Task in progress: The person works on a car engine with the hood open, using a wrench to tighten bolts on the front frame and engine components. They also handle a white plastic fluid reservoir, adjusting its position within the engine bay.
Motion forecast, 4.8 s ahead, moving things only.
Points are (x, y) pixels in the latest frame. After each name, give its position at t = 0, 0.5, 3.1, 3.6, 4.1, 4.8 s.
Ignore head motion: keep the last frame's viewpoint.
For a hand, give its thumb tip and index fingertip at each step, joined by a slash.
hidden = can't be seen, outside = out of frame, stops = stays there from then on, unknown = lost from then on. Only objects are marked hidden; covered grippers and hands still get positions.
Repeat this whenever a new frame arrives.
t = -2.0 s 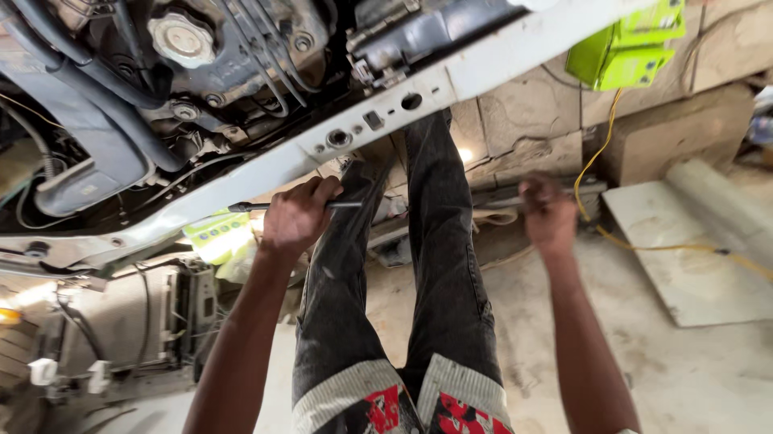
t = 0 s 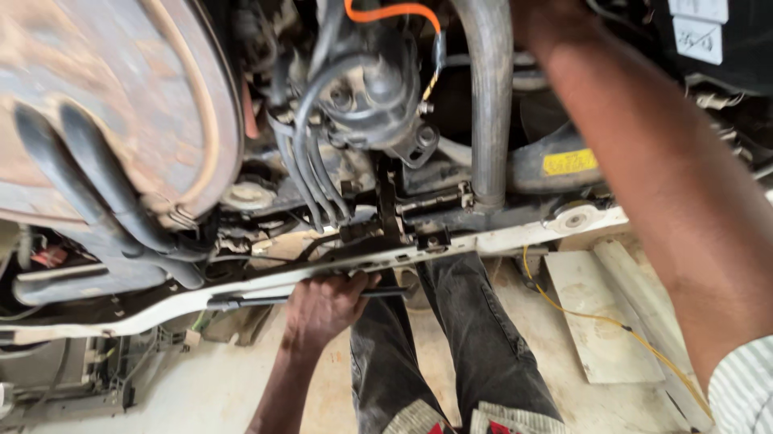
left hand: (373, 277)/(361, 277) (372, 279)/(360, 279) (363, 276)/(357, 267) (368, 272)/(359, 266) (366, 276)/(362, 265) (361, 277)/(361, 260)

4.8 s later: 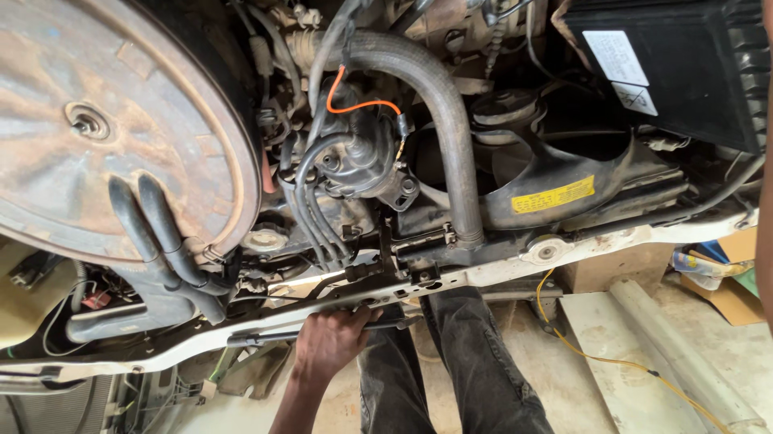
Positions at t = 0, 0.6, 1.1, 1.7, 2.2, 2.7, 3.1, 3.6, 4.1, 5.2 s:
dark T-handle socket wrench: (321, 330) (321, 326) (313, 331) (304, 333) (309, 331) (309, 326) (313, 323) stops
silver metal radiator cap: (546, 252) (546, 252) (546, 252) (546, 252) (546, 252) (546, 252) (546, 252) (541, 247) (534, 241) (525, 238)
left hand: (371, 320)/(371, 304) (367, 317)/(364, 301) (349, 320)/(349, 306) (344, 317)/(338, 319) (349, 323)/(350, 309) (355, 318)/(348, 308) (358, 313)/(350, 303) stops
right hand: (663, 71)/(670, 52) (519, 102)/(507, 78) (480, 98)/(481, 88) (478, 92)/(481, 93) (586, 168)/(589, 157) (561, 233)/(568, 220) (491, 251)/(533, 226) (502, 236)/(553, 236) (499, 238)/(552, 225) (499, 254)/(527, 223)

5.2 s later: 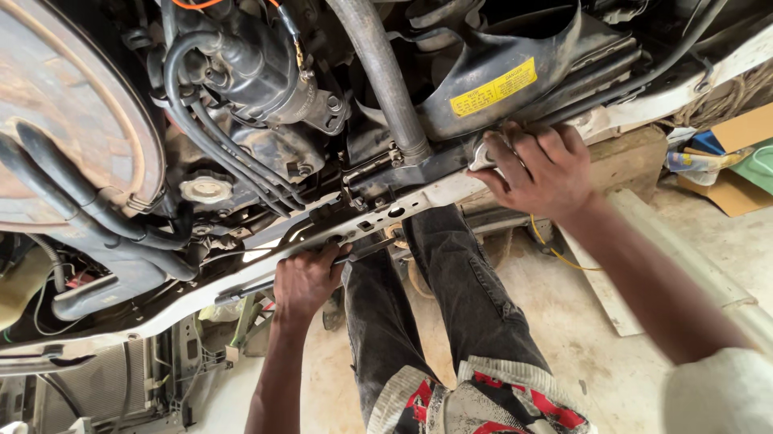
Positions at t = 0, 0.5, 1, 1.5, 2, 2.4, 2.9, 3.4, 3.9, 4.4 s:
dark T-handle socket wrench: (304, 271) (302, 271) (301, 270) (300, 273) (312, 262) (331, 260) (394, 304) (377, 331) (372, 309) (385, 271)
silver metal radiator cap: (493, 152) (491, 149) (491, 149) (499, 142) (515, 127) (537, 122) (564, 98) (563, 103) hidden hidden
left hand: (345, 254)/(336, 248) (342, 253)/(332, 248) (337, 255)/(330, 244) (344, 248)/(337, 242) (358, 241)/(345, 237) (375, 244)/(365, 241) (432, 297)/(425, 293) (404, 311)/(400, 314) (395, 298)/(394, 295) (406, 271)/(406, 261)
right hand: (469, 174)/(492, 136) (525, 150)/(549, 134) (650, 65)/(712, 40) (470, 137)/(516, 135) (498, 134)/(521, 117) (535, 148)/(543, 107) (542, 123)/(588, 90) (416, 186)/(429, 189) (427, 326)/(383, 274) (397, 281)/(400, 262)

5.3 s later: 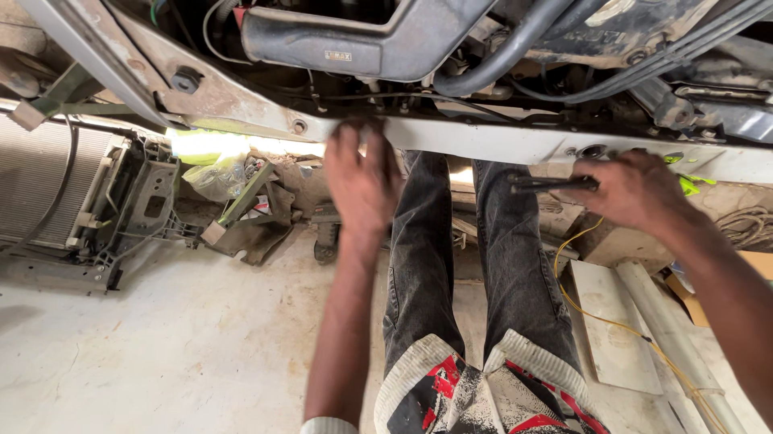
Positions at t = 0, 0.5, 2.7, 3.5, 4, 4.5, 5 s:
dark T-handle socket wrench: (577, 184) (574, 167) (565, 171) (559, 174) stops
left hand: (379, 136)/(382, 120) (364, 105)/(356, 96) outside (325, 69)/(310, 59) (379, 139)/(366, 101) (386, 121)/(390, 106) outside
right hand: (565, 197)/(580, 178) (572, 175)/(582, 158) (566, 174)/(579, 167) (556, 175)/(573, 160) (564, 172)/(585, 164) (564, 170)/(586, 174) (560, 170)/(576, 168)

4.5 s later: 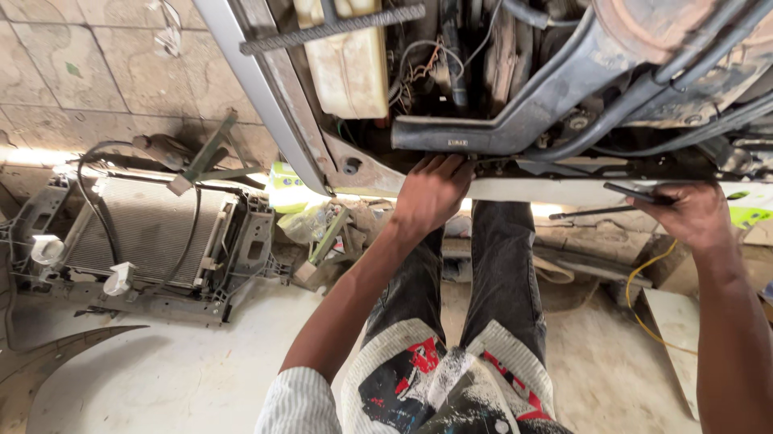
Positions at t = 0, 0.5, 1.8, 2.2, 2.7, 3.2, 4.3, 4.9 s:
dark T-handle socket wrench: (626, 205) (621, 204) (612, 208) (612, 209) (613, 209) (615, 206) (634, 203) (664, 204)
T-wrench with ribbed rebar handle: (332, 29) (333, 24) (472, 186) (476, 151) (475, 132) (482, 129) stops
round cream plastic reservoir cap: hidden hidden (324, 21) (324, 21) (324, 21) (324, 21) (322, 8) (339, 7)
left hand: (467, 172)/(469, 159) (357, 25)/outside (477, 200)/(473, 181) (487, 176)/(491, 159) (481, 146)/(479, 119) (329, 53)/(295, 25) (332, 9)/outside (357, 20)/(351, 20)
right hand: (630, 202)/(653, 205) (626, 202)/(641, 199) (615, 208)/(632, 201) (613, 207)/(631, 205) (615, 209)/(635, 208) (619, 205)/(637, 204) (636, 200)/(655, 200) (664, 199)/(678, 198)

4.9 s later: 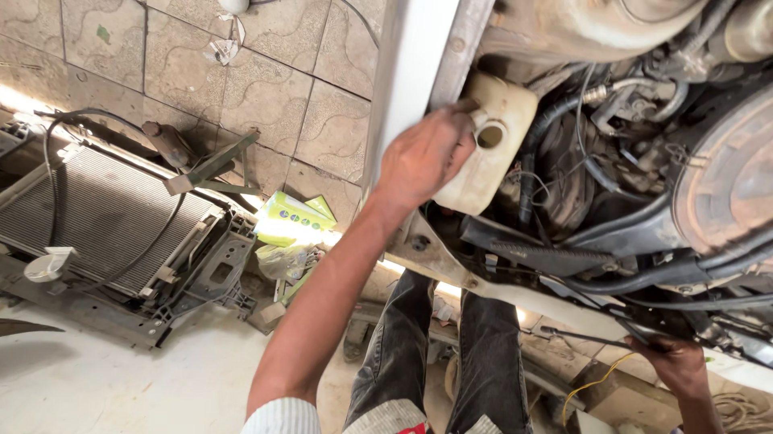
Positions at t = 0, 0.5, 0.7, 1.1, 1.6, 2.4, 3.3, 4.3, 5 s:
dark T-handle socket wrench: (622, 341) (630, 346) (631, 347) (623, 346) (597, 341) (578, 338) (599, 349) (599, 340) (605, 346)
T-wrench with ribbed rebar handle: (550, 253) (550, 253) (550, 253) (550, 253) (550, 253) (550, 253) (550, 253) (550, 253) (518, 242)
round cream plastic reservoir cap: (469, 118) (486, 146) (483, 143) (477, 131) (449, 135) (448, 130) hidden hidden hidden
left hand: (463, 127)/(462, 126) (493, 172)/(489, 170) (487, 174)/(476, 178) (466, 156)/(466, 159) (441, 158)/(427, 142) (443, 139)/(429, 110) (500, 102)/(490, 74) (507, 160)/(510, 144) (493, 255)/(515, 238)
right hand: (624, 337)/(633, 339) (625, 344)/(638, 347) (623, 346)/(632, 341) (614, 345)/(620, 337) (595, 346)/(602, 344) (579, 340)/(590, 341) (591, 347)/(606, 348) (603, 340)/(619, 347) (600, 346)/(619, 355)

